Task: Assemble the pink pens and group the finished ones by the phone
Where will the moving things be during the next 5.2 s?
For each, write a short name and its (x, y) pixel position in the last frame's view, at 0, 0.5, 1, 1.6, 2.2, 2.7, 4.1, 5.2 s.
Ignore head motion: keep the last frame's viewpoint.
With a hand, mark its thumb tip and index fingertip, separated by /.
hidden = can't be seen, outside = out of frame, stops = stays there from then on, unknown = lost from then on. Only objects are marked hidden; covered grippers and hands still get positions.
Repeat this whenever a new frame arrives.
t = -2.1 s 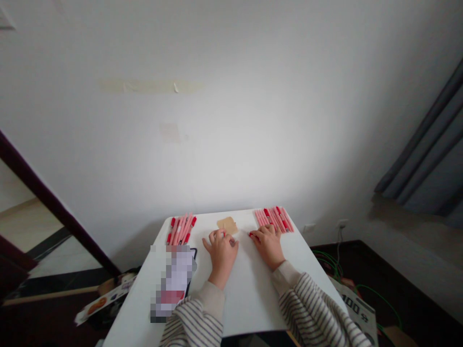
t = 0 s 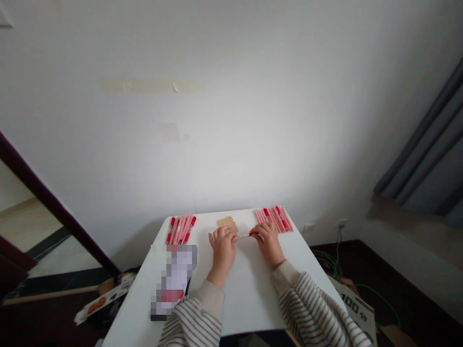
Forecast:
left hand: (235, 238)/(237, 238) (234, 237)/(236, 236) (233, 235)/(235, 236) (235, 235)/(236, 235) (235, 235)/(236, 235) (236, 236)/(236, 237) (218, 240)/(217, 237) (224, 241)/(223, 245)

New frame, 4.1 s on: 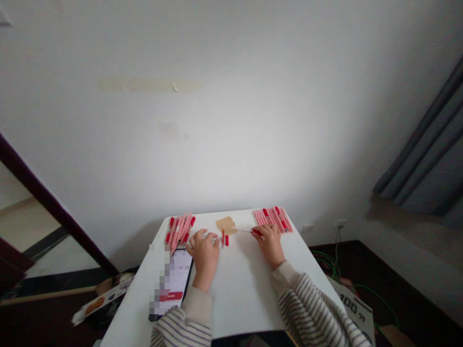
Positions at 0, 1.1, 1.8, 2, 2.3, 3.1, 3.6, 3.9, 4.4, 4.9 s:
pink pen barrel: (245, 230) (246, 229) (253, 226) (252, 226) (251, 226) (251, 231) (244, 234) stops
red ink refill: (224, 238) (226, 236) (225, 232) (225, 233) (226, 232) (231, 237) (236, 236) (236, 236) (238, 234) (239, 233)
left hand: (217, 240)/(216, 238) (223, 241)/(222, 245) (215, 238)/(217, 238) (215, 238)/(218, 238) (216, 238)/(218, 238) (220, 239)/(223, 240) (226, 239)/(229, 240) (225, 238)/(228, 239) (224, 238)/(226, 234) (226, 237)/(227, 233)
right hand: (253, 231)/(252, 230) (253, 231)/(252, 230) (263, 226)/(261, 225) (263, 226)/(261, 225) (262, 226)/(260, 225) (263, 227)/(259, 226) (253, 233)/(251, 230) stops

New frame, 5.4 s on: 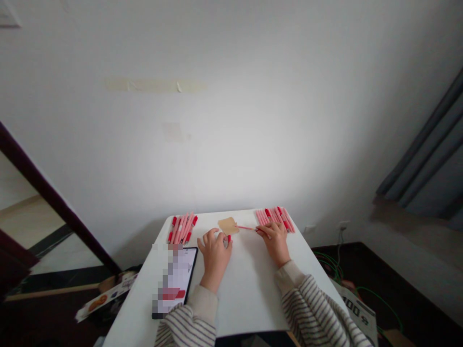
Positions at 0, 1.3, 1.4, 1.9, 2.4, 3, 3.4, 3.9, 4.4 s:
pink pen barrel: (249, 228) (249, 231) (249, 232) (248, 233) (245, 237) (248, 232) stops
red pen grip sleeve: (229, 238) (228, 232) (228, 232) (230, 235) (236, 238) (239, 233) (242, 230) stops
left hand: (229, 242)/(226, 240) (221, 237)/(223, 233) (221, 237)/(222, 233) (222, 237)/(225, 232) (229, 239)/(232, 236) (227, 238)/(226, 231) (224, 242)/(224, 238) stops
right hand: (258, 229)/(257, 228) (259, 230)/(256, 228) (258, 230)/(256, 228) (256, 231)/(253, 229) (251, 235)/(248, 233) (255, 231)/(253, 230) stops

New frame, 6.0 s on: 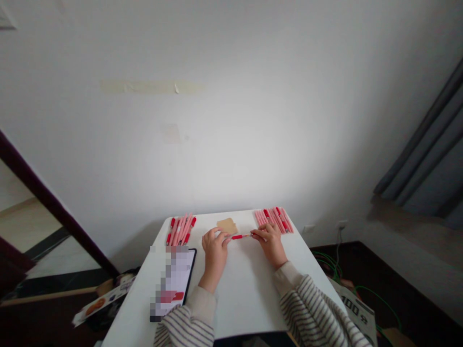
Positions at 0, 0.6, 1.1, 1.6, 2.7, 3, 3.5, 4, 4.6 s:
left hand: (228, 238)/(229, 236) (217, 242)/(220, 239) (224, 235)/(222, 239) (224, 234)/(223, 238) (227, 235)/(227, 236) stops

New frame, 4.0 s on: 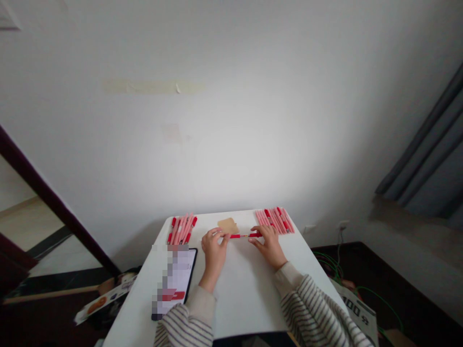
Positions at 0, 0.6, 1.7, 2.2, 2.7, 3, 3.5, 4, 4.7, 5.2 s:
red pen top with clip: (255, 235) (256, 233) (257, 236) (270, 226) (279, 228) (279, 227) (279, 227) (279, 227) (280, 222) (268, 239)
pink pen barrel: (245, 235) (245, 235) (245, 236) (263, 234) (270, 236) (271, 235) (271, 235) (270, 235) (269, 227) (257, 235)
red pen grip sleeve: (235, 236) (235, 236) (236, 237) (256, 239) (261, 241) (261, 241) (261, 241) (261, 241) (259, 232) (248, 233)
small brown paper pad: (228, 227) (228, 227) (228, 227) (228, 227) (228, 227) (229, 229) (229, 229) (231, 233) (234, 241) (236, 241)
left hand: (227, 234)/(227, 236) (228, 233)/(227, 236) (228, 234)/(228, 237) (236, 242)/(233, 236) (236, 250)/(235, 240) (236, 249)/(236, 239) (235, 249)/(236, 239) (235, 249)/(235, 241) (235, 248)/(237, 242) (238, 251)/(237, 242)
right hand: (250, 237)/(251, 233) (251, 236)/(252, 233) (251, 235)/(252, 238) (275, 221)/(266, 224) (281, 220)/(277, 231) (283, 220)/(277, 231) (283, 220)/(277, 230) (280, 221)/(277, 230) (278, 220)/(269, 220) (251, 236)/(249, 232)

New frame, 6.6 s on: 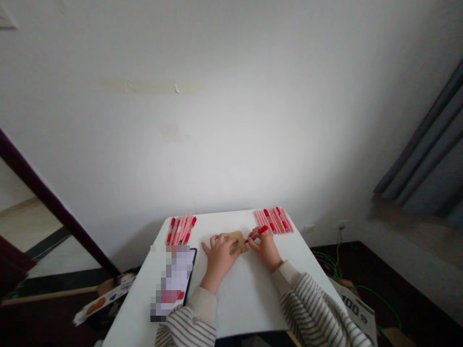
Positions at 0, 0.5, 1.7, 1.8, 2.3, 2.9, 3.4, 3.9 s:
red pen top with clip: (263, 229) (264, 229) (266, 228) (264, 229) (261, 228) (263, 227) (274, 227) (275, 223)
pink pen barrel: (255, 235) (255, 235) (257, 232) (256, 233) (253, 234) (255, 232) (262, 229) (266, 229)
red pen grip sleeve: (247, 240) (247, 240) (249, 237) (247, 238) (246, 240) (248, 238) (253, 231) (257, 235)
small brown paper pad: (236, 240) (236, 240) (236, 240) (236, 240) (236, 240) (236, 240) (229, 229) (226, 223)
left hand: (239, 251)/(237, 242) (239, 251)/(237, 242) (239, 251)/(237, 242) (239, 252)/(237, 242) (239, 251)/(238, 242) (239, 251)/(237, 242) (228, 237)/(230, 229) (224, 231)/(226, 221)
right hand: (248, 238)/(248, 240) (249, 238)/(248, 239) (250, 235)/(249, 237) (249, 235)/(248, 237) (247, 237)/(246, 239) (249, 236)/(249, 238) (256, 228)/(254, 230) (261, 227)/(257, 229)

